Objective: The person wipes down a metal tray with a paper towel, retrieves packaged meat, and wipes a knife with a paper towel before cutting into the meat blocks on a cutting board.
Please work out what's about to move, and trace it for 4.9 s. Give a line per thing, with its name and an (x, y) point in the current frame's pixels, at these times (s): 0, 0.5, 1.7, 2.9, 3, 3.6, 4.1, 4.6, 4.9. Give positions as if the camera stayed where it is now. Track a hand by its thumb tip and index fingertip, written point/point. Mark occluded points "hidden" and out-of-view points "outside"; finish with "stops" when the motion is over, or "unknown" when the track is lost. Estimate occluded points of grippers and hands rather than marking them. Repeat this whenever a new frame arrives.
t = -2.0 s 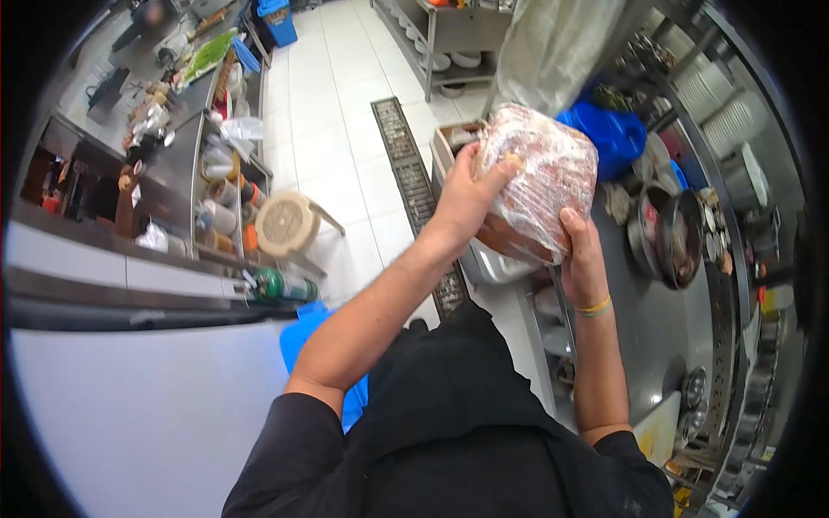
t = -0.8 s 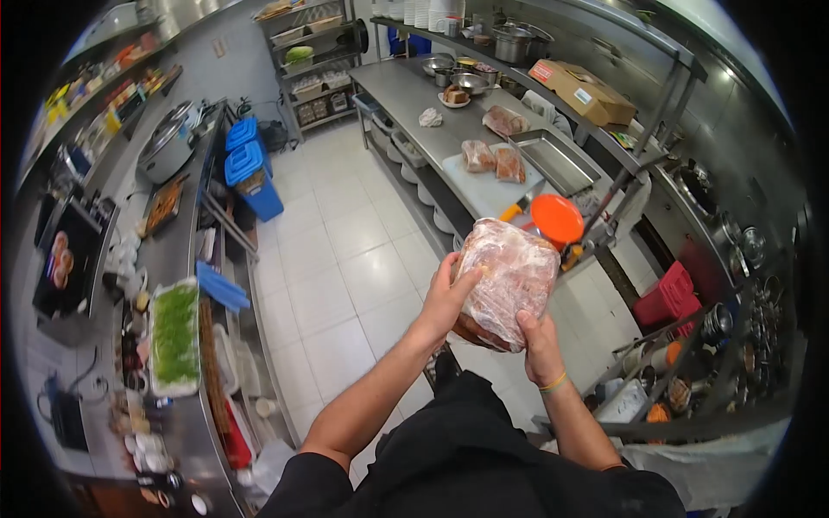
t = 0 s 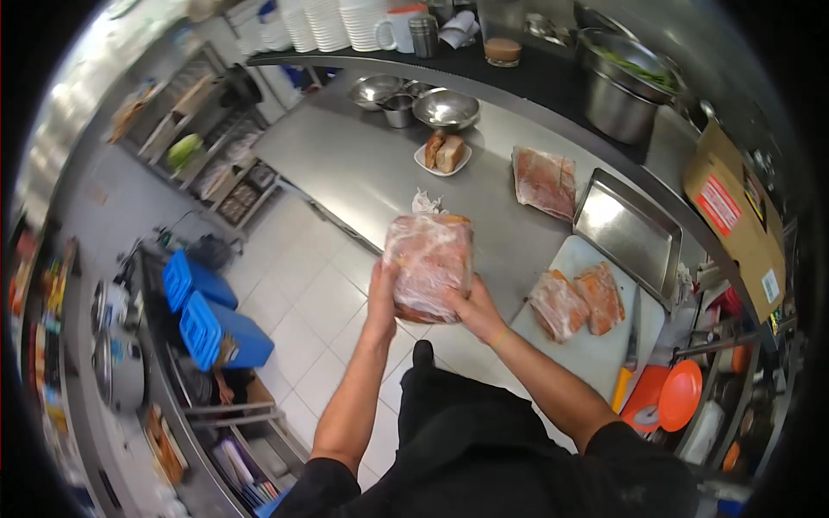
large plastic-wrapped meat bundle: (429, 265) (384, 184) (388, 191) stops
crumpled white cloth: (426, 203) (426, 203) (446, 252) hidden hidden hidden hidden hidden hidden
left hand: (392, 265)/(396, 254) (358, 176)/(371, 184) (435, 246)/(443, 228) outside outside outside outside/(709, 511) outside unknown
right hand: (443, 291)/(444, 270) (379, 197)/(399, 187) (465, 334)/(486, 318) outside outside unknown

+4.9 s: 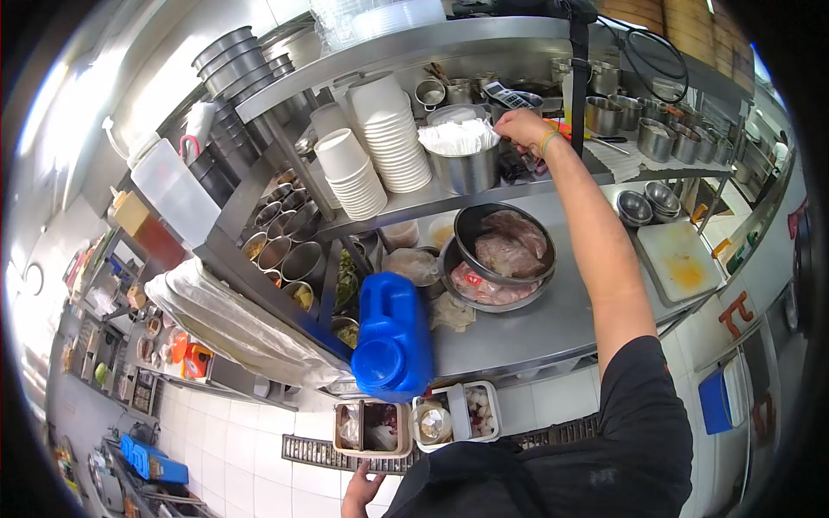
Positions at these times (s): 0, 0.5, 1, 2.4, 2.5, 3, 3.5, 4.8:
white paper towel: hidden (489, 136) (491, 127) (224, 445) (208, 446) (179, 408) (168, 380) (174, 365)
left hand: (385, 475)/(365, 463) (395, 478)/(373, 467) (393, 480)/(373, 465) (219, 444)/(226, 439) (203, 445)/(211, 441) (175, 410)/(178, 407) (165, 382)/(169, 382) (178, 363)/(182, 362)
right hand: (490, 128)/(499, 135) (487, 128)/(494, 134) (493, 113)/(496, 119) (215, 418)/(216, 424) (200, 427)/(202, 430) (176, 398)/(179, 400) (167, 374)/(168, 376) (169, 363)/(170, 359)

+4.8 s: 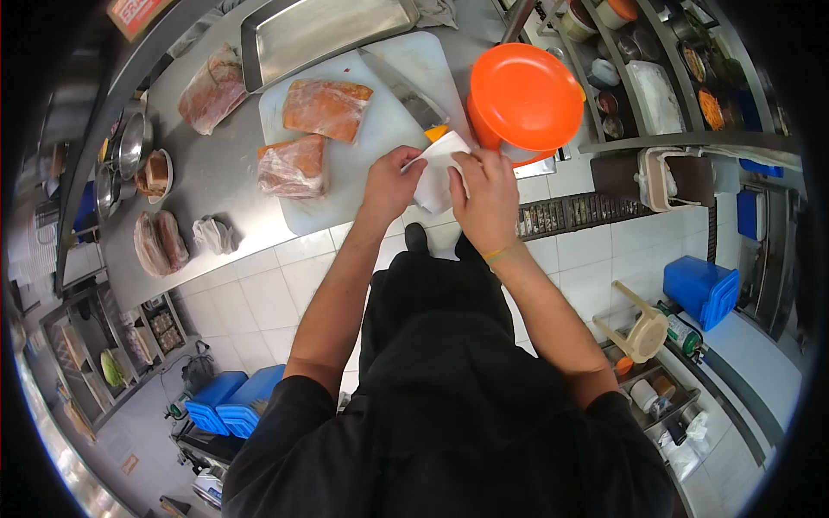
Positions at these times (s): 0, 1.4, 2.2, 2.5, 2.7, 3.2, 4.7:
white paper towel: (438, 171) (438, 160) (433, 201) (425, 200) (423, 200) (418, 213) (478, 200)
yellow-handled knife: (416, 106) (422, 118) (415, 133) (411, 139) (409, 140) (403, 142) (463, 148)
flat wrapped orange meat block: (326, 109) (326, 109) (326, 109) (326, 109) (326, 109) (326, 109) (397, 106)
left hand: (423, 162)/(419, 156) (419, 163)/(437, 171) (422, 178)/(436, 180) (415, 179)/(431, 178) (409, 178)/(427, 176) (418, 199)/(418, 181) (367, 128)/(348, 83)
right hand: (454, 172)/(463, 154) (430, 172)/(450, 152) (424, 192)/(439, 177) (436, 182)/(437, 177) (443, 174)/(426, 191) (395, 181)/(406, 194) (458, 193)/(472, 198)

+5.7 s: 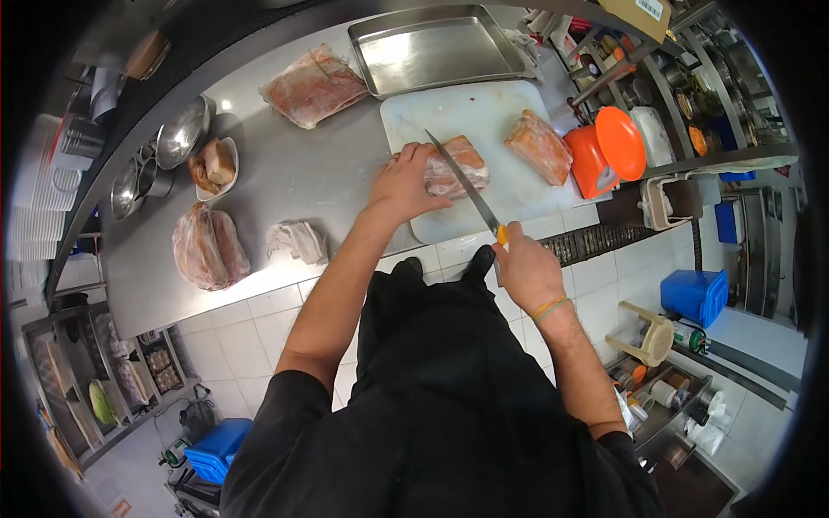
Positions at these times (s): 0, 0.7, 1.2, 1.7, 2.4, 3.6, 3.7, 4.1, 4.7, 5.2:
yellow-handled knife: (481, 205) (475, 182) (462, 172) (460, 173) (465, 176) (465, 178) (466, 183) (463, 182) (460, 178) (456, 171)
thick pinkish-orange meat block: (446, 170) (452, 165) (447, 160) (446, 158) (449, 166) (451, 159) (452, 163) (451, 162) (458, 150) (449, 158)
left hand: (442, 203)/(427, 145) (441, 199)/(429, 147) (437, 198)/(427, 147) (439, 196)/(430, 148) (472, 129)/(478, 115) (477, 132)/(483, 117) (478, 135)/(483, 118) (477, 131)/(485, 114) (456, 145)/(452, 122) (443, 185)/(433, 149)
right hand: (499, 248)/(514, 239) (500, 221)/(517, 216) (486, 210)/(502, 204) (481, 212)/(495, 207) (487, 205)/(497, 197) (484, 210)/(494, 208) (482, 212)/(492, 211) (479, 212)/(489, 211) (477, 212)/(488, 209) (475, 214)/(489, 203)

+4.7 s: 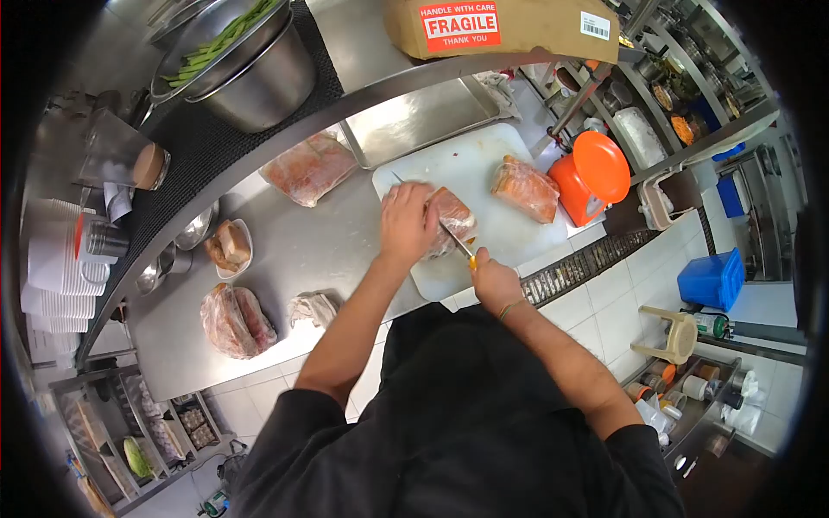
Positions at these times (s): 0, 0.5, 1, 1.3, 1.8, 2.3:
yellow-handled knife: (453, 237) (447, 234) (456, 235) (462, 238) (460, 236) (485, 186)
thick pinkish-orange meat block: (442, 220) (436, 229) (443, 234) (444, 238) (441, 241) (440, 246)
clear plastic wrap: hidden hidden (448, 248) (452, 249) (441, 263) (477, 246)
left hand: (442, 212)/(435, 191) (437, 248)/(423, 217) (445, 255)/(439, 231) (446, 262)/(448, 251) (448, 291)/(450, 288) (495, 282)/(499, 273)
right hand: (473, 266)/(483, 261) (470, 270)/(481, 258) (477, 270)/(490, 257) (482, 275)/(496, 262) (480, 267)/(493, 254) (510, 226)/(522, 202)

